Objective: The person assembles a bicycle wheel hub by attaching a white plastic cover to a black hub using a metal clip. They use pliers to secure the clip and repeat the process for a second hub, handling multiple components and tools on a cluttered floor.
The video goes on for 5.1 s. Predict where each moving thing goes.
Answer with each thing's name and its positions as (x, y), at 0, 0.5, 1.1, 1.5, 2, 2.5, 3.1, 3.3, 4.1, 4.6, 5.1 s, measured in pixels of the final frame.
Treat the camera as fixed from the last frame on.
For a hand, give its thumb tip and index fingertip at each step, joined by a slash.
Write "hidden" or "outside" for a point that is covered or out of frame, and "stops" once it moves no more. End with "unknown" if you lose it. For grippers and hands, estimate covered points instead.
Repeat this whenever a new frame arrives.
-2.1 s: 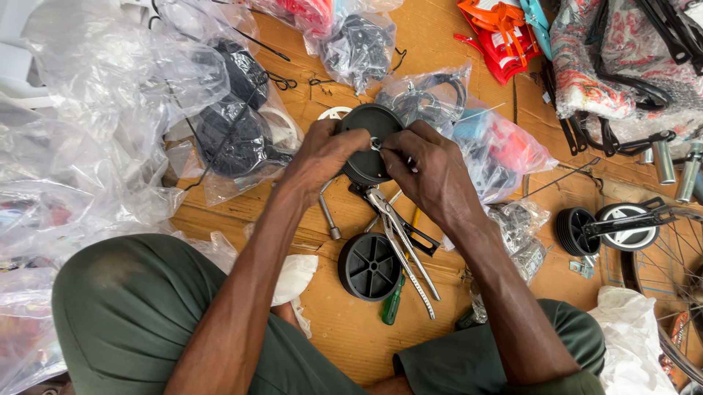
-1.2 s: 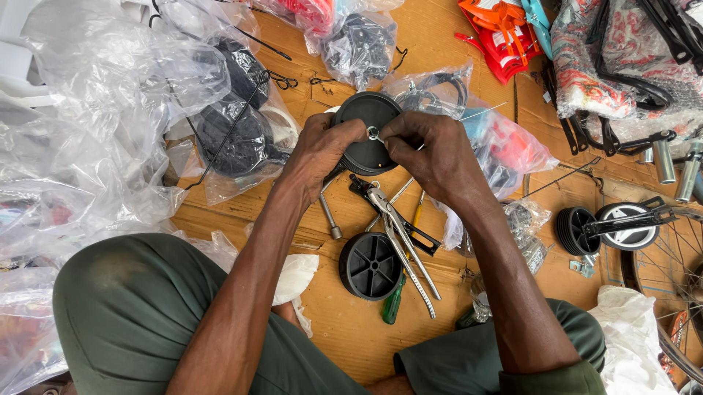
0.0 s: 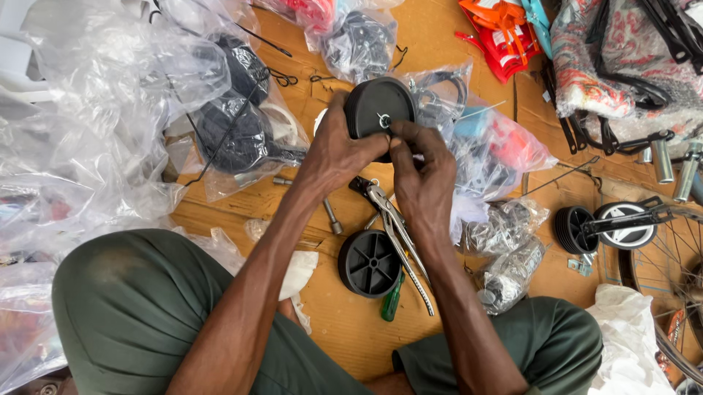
black plastic wheel with metal bracket: (380, 116) (366, 124) (355, 94) (336, 111) (327, 101) (332, 106) (332, 102) (332, 98) (330, 96) (338, 101) (348, 98)
silver slip-joint pliers: (394, 228) (394, 228) (392, 227) (386, 227) (431, 194) (386, 149) (374, 138) (374, 136) (362, 135) (375, 168) (381, 176)
small metal clip: (383, 121) (368, 129) (358, 99) (337, 122) (334, 118) (331, 114) hidden hidden hidden hidden hidden
left hand: (385, 136)/(369, 107) (375, 145)/(348, 105) (363, 110)/(333, 60) (339, 138)/(322, 81) (326, 130)/(333, 75) (332, 134)/(323, 78) (334, 134)/(326, 82) (335, 131)/(327, 80) (337, 119)/(322, 74) (341, 125)/(328, 73) (347, 127)/(338, 81)
right hand: (395, 145)/(391, 130) (379, 184)/(374, 137) (390, 257)/(412, 228) (390, 259)/(405, 225) (425, 174)/(416, 146) (412, 170)/(395, 126) (414, 148)/(388, 108) (416, 145)/(390, 106) (378, 156)/(384, 171) (363, 169)/(365, 203) (371, 167)/(353, 200)

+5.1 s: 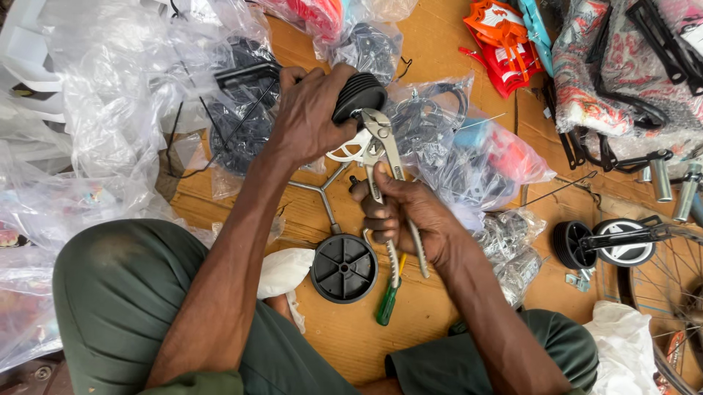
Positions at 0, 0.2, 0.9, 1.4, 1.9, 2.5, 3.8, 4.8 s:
black plastic wheel with metal bracket: (358, 99) (358, 94) (353, 102) (353, 101) (351, 93) (354, 92) (328, 143) (330, 171)
silver slip-joint pliers: (386, 171) (390, 174) (384, 161) (379, 163) (379, 168) (366, 165) (377, 192) (382, 187)
small metal clip: hidden (357, 105) hidden hidden hidden hidden (332, 144) (331, 173)
left hand: (355, 127)/(349, 82) (360, 121)/(349, 71) (340, 107)/(344, 78) (342, 99)/(341, 93) (338, 96)/(336, 88) (350, 70)/(338, 83) (335, 56)/(318, 116) (363, 86)/(333, 138)
right hand: (377, 165)/(358, 196) (383, 178)/(366, 188) (392, 163)/(357, 167) (377, 172)/(358, 170) (365, 173)/(349, 182) (376, 158)/(331, 156) (370, 200)/(365, 211) (389, 188)/(397, 180)

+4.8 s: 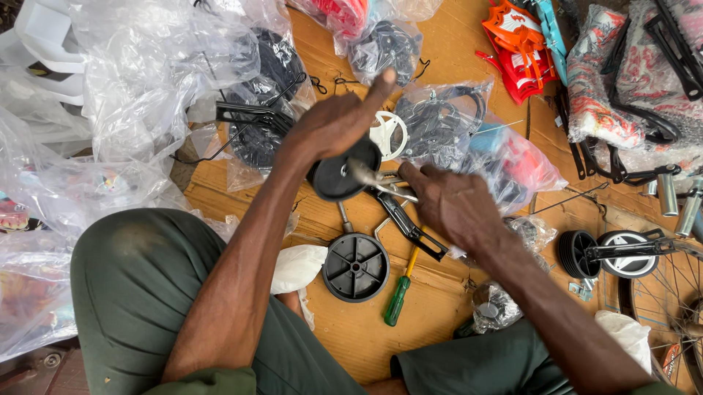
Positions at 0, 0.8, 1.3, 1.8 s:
black plastic wheel with metal bracket: (344, 168) (344, 148) (346, 161) (347, 157)
silver slip-joint pliers: (395, 187) (397, 204) (390, 199) (377, 189)
small metal clip: (345, 170) (347, 150) hidden hidden
left hand: (383, 83)/(348, 135) (345, 39)/(345, 107) (377, 73)/(351, 125) (367, 61)/(346, 121)
right hand: (403, 188)/(410, 180) (398, 210)/(381, 207) (388, 206)/(389, 219) (383, 214)/(381, 201)

